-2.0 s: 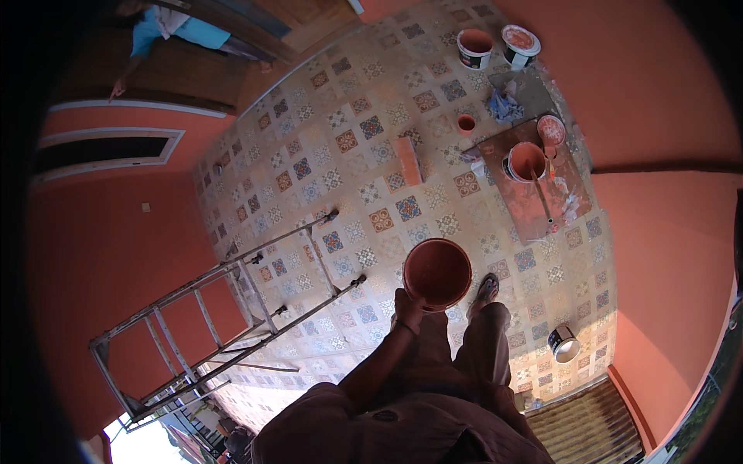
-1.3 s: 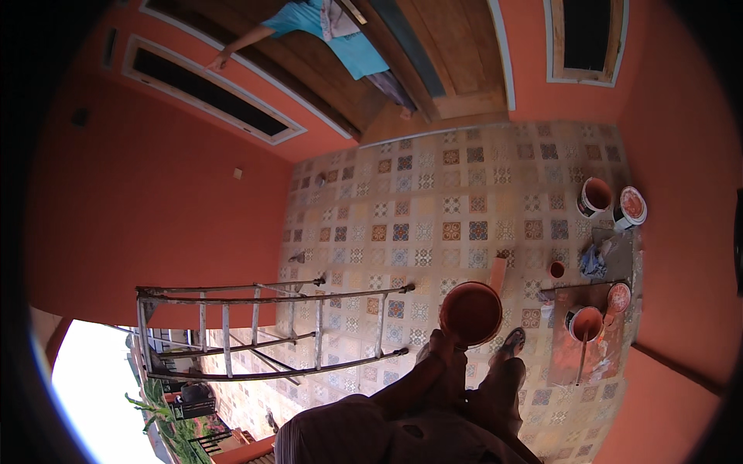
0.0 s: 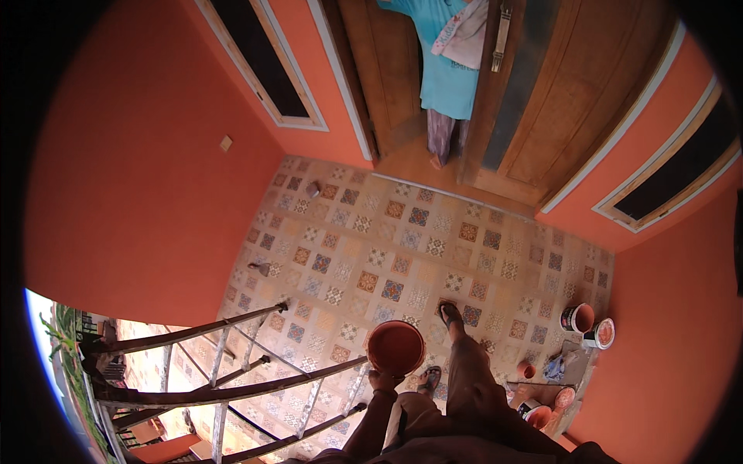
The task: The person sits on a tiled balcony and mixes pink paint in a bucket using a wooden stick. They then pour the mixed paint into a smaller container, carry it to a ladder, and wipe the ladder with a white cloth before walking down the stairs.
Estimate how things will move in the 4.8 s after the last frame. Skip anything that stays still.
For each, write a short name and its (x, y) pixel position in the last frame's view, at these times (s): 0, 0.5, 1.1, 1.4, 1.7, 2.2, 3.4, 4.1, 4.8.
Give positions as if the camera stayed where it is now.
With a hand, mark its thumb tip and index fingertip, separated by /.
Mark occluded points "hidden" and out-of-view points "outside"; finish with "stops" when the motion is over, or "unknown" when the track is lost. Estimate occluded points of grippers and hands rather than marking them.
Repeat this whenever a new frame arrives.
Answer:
small bucket of pink paint: (396, 348) (411, 318) (408, 309) (408, 309) (408, 309) (408, 309) (408, 309) (408, 309) hidden
left hand: (389, 361)/(389, 364) (410, 336)/(406, 339) (427, 351)/(419, 348) (429, 394)/(424, 392) (411, 443)/(413, 442) (429, 459)/(431, 451) outside outside outside
right hand: (465, 388)/(471, 387) (476, 353)/(468, 335) (461, 349)/(457, 332) (450, 355)/(445, 341) (444, 371)/(438, 357) (402, 411)/(398, 397) (345, 441)/(343, 427) (341, 438)/(340, 426) (310, 442)/(310, 432)

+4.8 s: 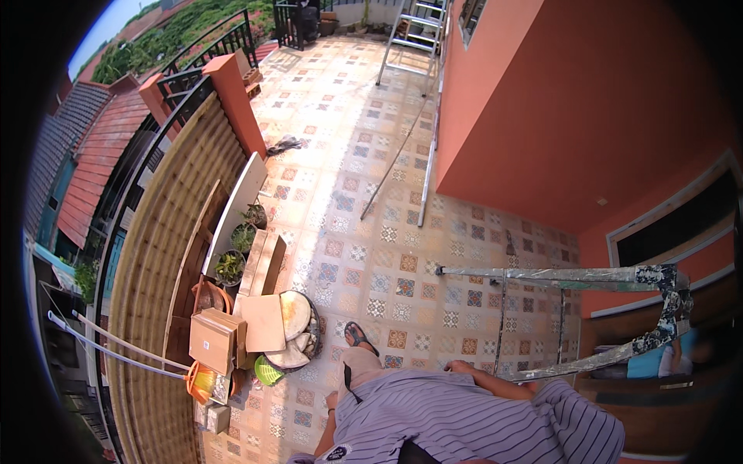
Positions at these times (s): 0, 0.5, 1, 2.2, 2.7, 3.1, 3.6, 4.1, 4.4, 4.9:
left hand: (340, 389)/(340, 390) (327, 349)/(326, 352) (317, 273)/(319, 278) (300, 119)/(299, 119) (330, 74)/(332, 73) (337, 54)/(339, 57) (391, 0)/(388, 4) outside outside outside
right hand: (443, 376)/(444, 368) (424, 317)/(427, 318) (420, 243)/(423, 244) (376, 120)/(380, 127) (397, 78)/(400, 83) (400, 51)/(403, 55) (429, 11)/(430, 15) outside stops

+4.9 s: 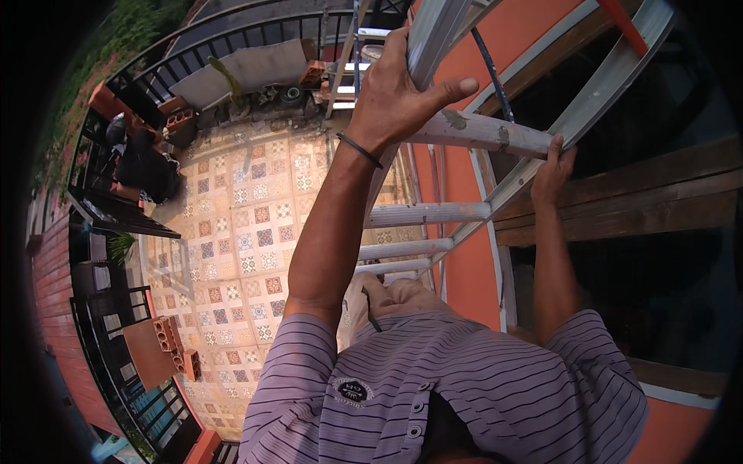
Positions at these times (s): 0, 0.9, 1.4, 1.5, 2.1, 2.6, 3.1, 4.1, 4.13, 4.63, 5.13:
left hand: (457, 90)/(413, 55) (432, 89)/(411, 69) (424, 105)/(406, 82) (423, 107)/(404, 84) (427, 106)/(398, 91) (459, 98)/(397, 37) (552, 68)/(545, 39) unknown
right hand: (559, 137)/(556, 131) (543, 140)/(547, 136) (536, 149)/(537, 147) (536, 150)/(537, 147) (525, 160)/(528, 161) (505, 210)/(512, 203) (516, 261)/(503, 260) (662, 306)/(658, 311) (687, 307)/(685, 311) unknown

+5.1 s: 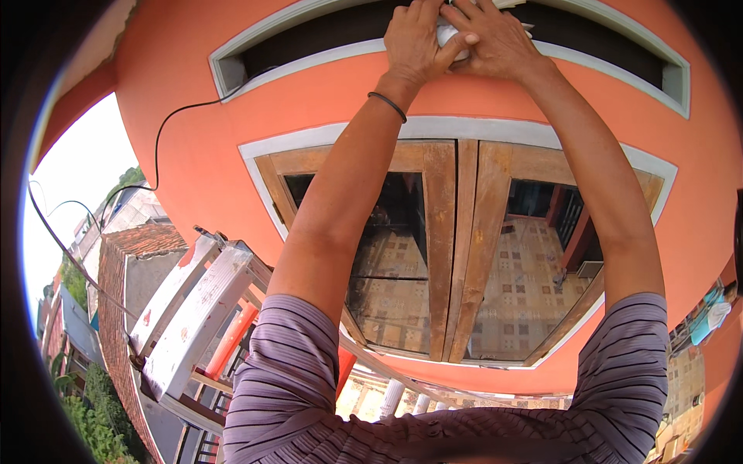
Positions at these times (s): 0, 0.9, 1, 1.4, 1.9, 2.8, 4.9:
white pigeon: (456, 39) (463, 240) (461, 305) (446, 408) (473, 381) (424, 383) outside
left hand: (470, 32)/outside (479, 273)/(487, 202) (478, 329)/(486, 287) (454, 412)/(465, 402) (464, 406)/(475, 388) (435, 403)/(424, 380) outside
right hand: (459, 56)/(449, 13) (494, 225)/(485, 219) (489, 286)/(482, 281) (463, 392)/(456, 381) (482, 372)/(462, 364) (388, 316)/(370, 297) unknown

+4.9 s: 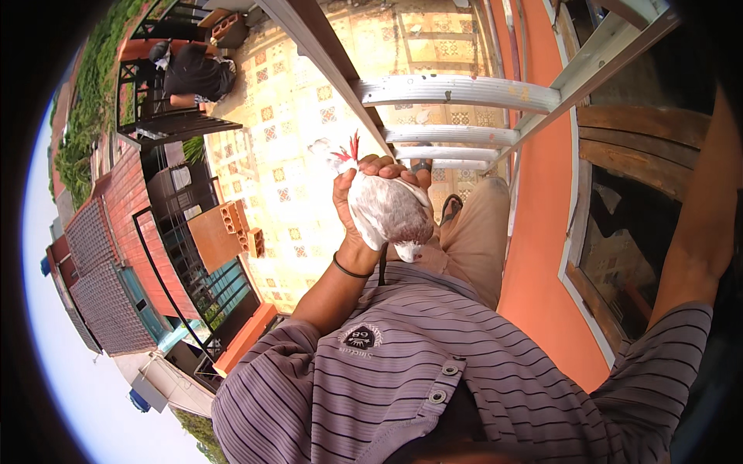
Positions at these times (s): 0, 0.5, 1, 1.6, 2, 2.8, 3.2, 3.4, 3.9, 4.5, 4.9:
white pigeon: (387, 209) (386, 267) (391, 304) (374, 316) (383, 314) (418, 305) (437, 312) (439, 329) (439, 347) (458, 367) (452, 365)
left hand: (343, 170)/(358, 173) (371, 255)/(377, 251) (392, 299)/(391, 288) (376, 316)/(376, 304) (391, 311)/(386, 303) (422, 300)/(416, 290) (422, 322)/(428, 286) (422, 335)/(440, 304) (427, 352)/(436, 342) (446, 373)/(469, 354) (442, 363)/(457, 352)

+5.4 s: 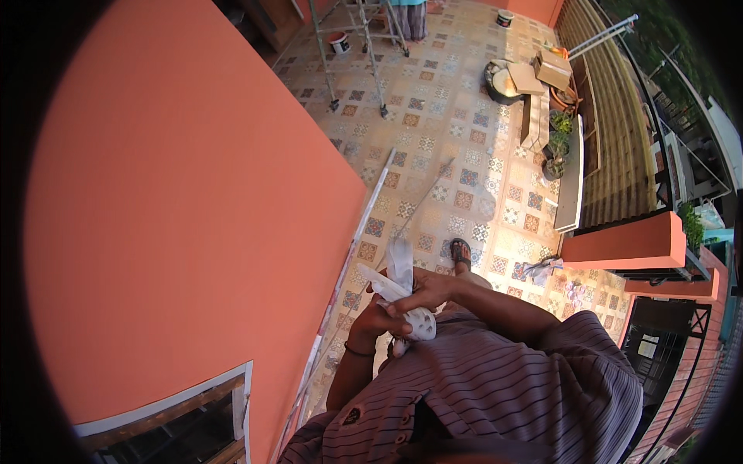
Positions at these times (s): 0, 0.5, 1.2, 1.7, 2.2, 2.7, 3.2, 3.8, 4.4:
white pigeon: (406, 304) (455, 192) (454, 97) (447, 66) (451, 46) (482, 29) (480, 28) (462, 3) outside
left hand: (402, 328)/(409, 291) (459, 201)/(459, 184) (463, 95)/(461, 95) (458, 56)/(454, 53) (461, 38)/(457, 39) (490, 22)/(485, 21) (480, 14)/(480, 20) outside/(465, 0) outside
right hand: (390, 313)/(373, 293) (452, 177)/(441, 164) (464, 99)/(464, 97) (458, 64)/(448, 79) (459, 45)/(454, 59) (484, 36)/(475, 38) (478, 29)/(473, 37) (459, 2)/(453, 8) outside

